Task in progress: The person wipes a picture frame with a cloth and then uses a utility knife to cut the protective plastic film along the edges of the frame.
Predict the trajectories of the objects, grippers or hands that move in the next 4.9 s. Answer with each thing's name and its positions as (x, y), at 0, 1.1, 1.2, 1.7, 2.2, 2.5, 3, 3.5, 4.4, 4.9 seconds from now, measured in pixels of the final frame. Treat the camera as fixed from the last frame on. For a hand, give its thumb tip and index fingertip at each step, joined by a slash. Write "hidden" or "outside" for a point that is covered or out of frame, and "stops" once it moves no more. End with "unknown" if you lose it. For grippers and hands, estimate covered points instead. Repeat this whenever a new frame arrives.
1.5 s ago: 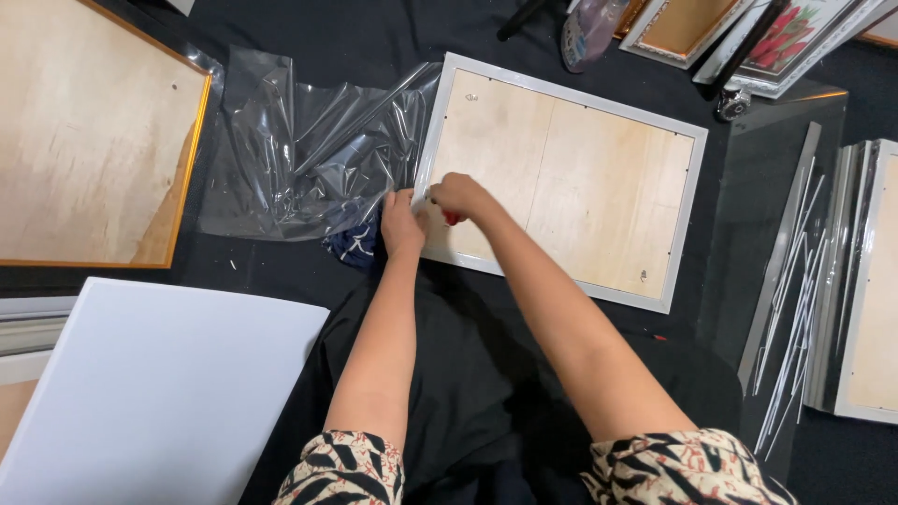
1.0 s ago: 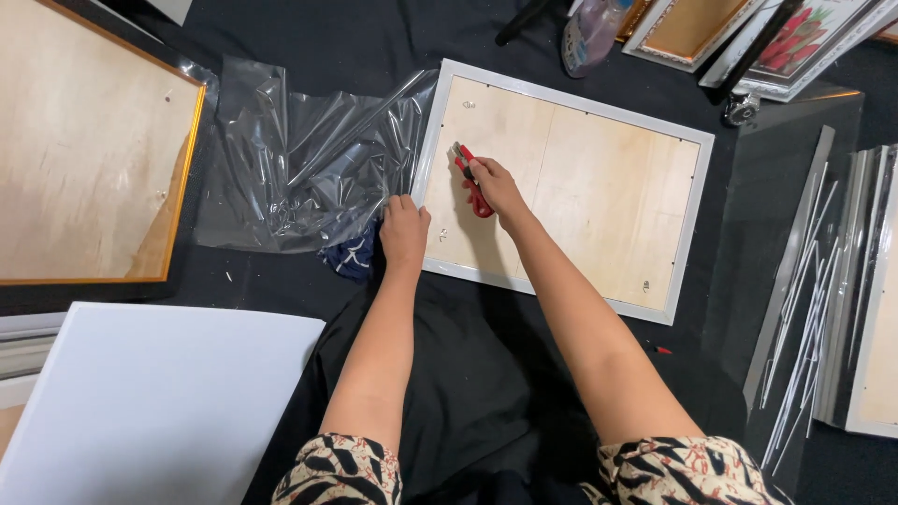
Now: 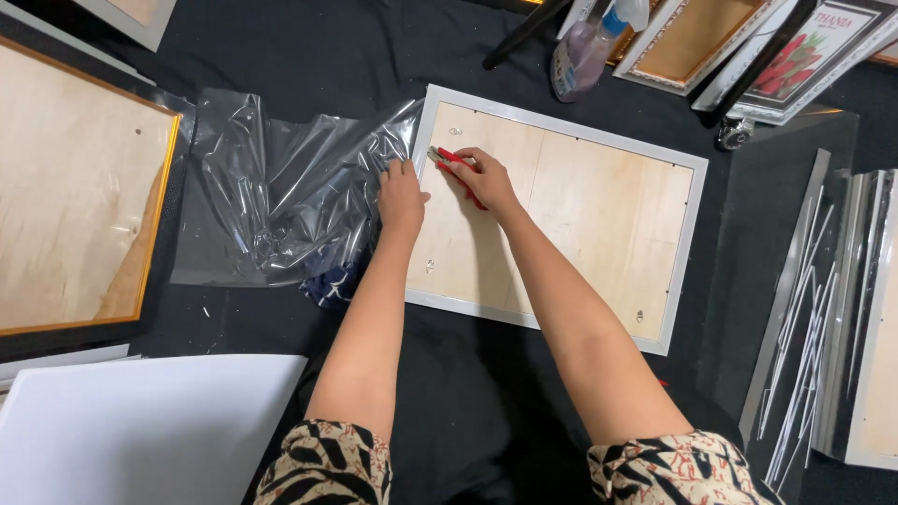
red utility knife: (460, 177) (445, 162) (450, 163) (474, 165) (467, 189) (468, 190) (468, 191) (486, 183) (494, 139) (504, 119)
left hand: (423, 197)/(407, 168) (432, 186)/(413, 163) (433, 188)/(420, 174) (432, 178)/(416, 162) (426, 153)/(412, 149) (415, 149)/(415, 152) (415, 150)/(412, 150) (441, 159)/(435, 134) (464, 157)/(469, 105) (463, 153)/(468, 104)
right hand: (453, 164)/(455, 158) (442, 139)/(446, 150) (427, 150)/(431, 153) (475, 156)/(476, 148) (468, 181)/(469, 168) (468, 183)/(468, 169) (470, 184)/(469, 169) (486, 192)/(485, 163) (491, 147)/(497, 124) (513, 124)/(507, 113)

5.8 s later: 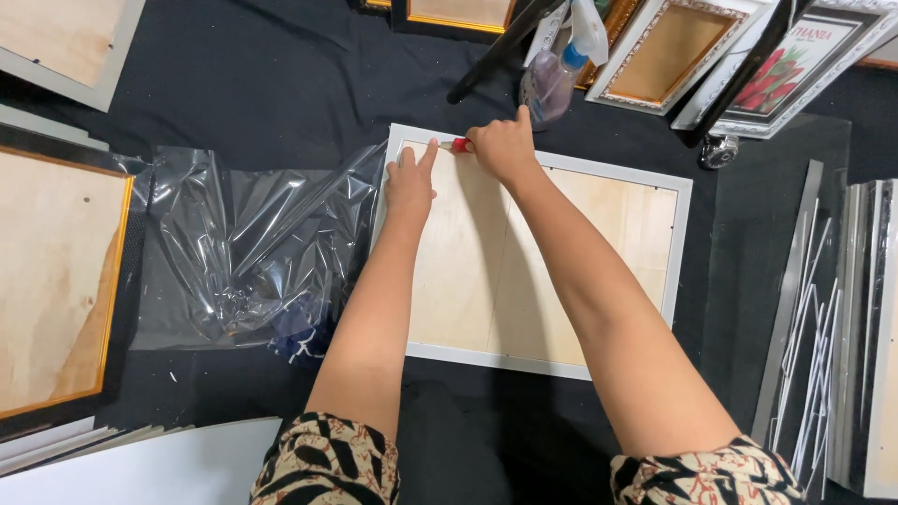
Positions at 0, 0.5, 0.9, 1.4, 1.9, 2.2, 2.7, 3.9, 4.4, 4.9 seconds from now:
red utility knife: (477, 144) (479, 150) (580, 187) (570, 199) (564, 188) (582, 172) (587, 162) (647, 213) (656, 213) (657, 214)
left hand: (431, 192)/(432, 143) (425, 191)/(427, 143) (460, 210)/(472, 180) (504, 276)/(512, 214) (499, 272)/(508, 212) (501, 271)/(509, 210) (500, 272)/(508, 212) (492, 262)/(507, 211) (519, 328)/(541, 260) (519, 325)/(540, 258)
right hand: (474, 144)/(477, 143) (473, 153)/(476, 146) (570, 189)/(567, 170) (555, 199)/(556, 177) (554, 192)/(555, 171) (568, 170)/(571, 164) (575, 164)/(572, 163) (633, 214)/(639, 187) (642, 212)/(647, 188) (647, 212)/(652, 191)

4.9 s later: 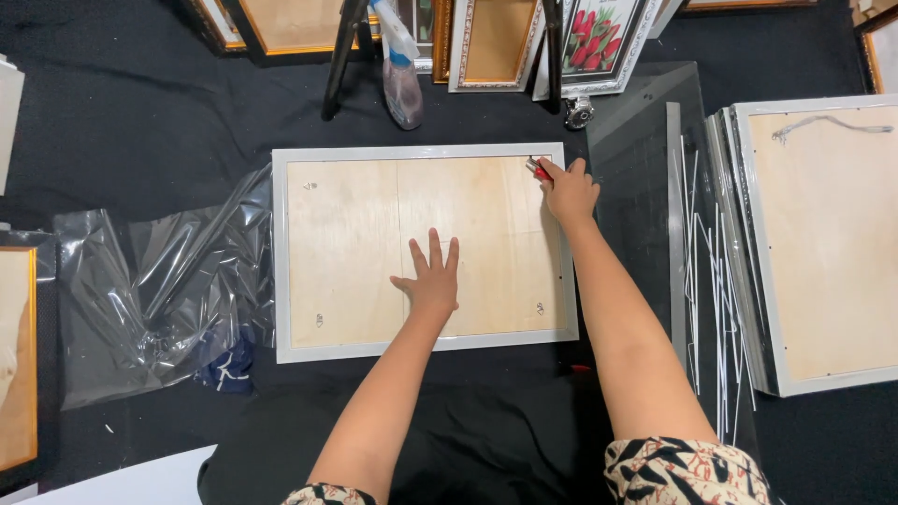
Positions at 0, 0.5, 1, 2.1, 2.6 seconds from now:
red utility knife: (553, 181) (554, 179) (555, 179) (571, 147) (574, 143)
right hand: (542, 181)/(543, 162) (543, 178)/(544, 160) (544, 178)/(545, 160) (550, 145)/(552, 143) (554, 141)/(553, 142)

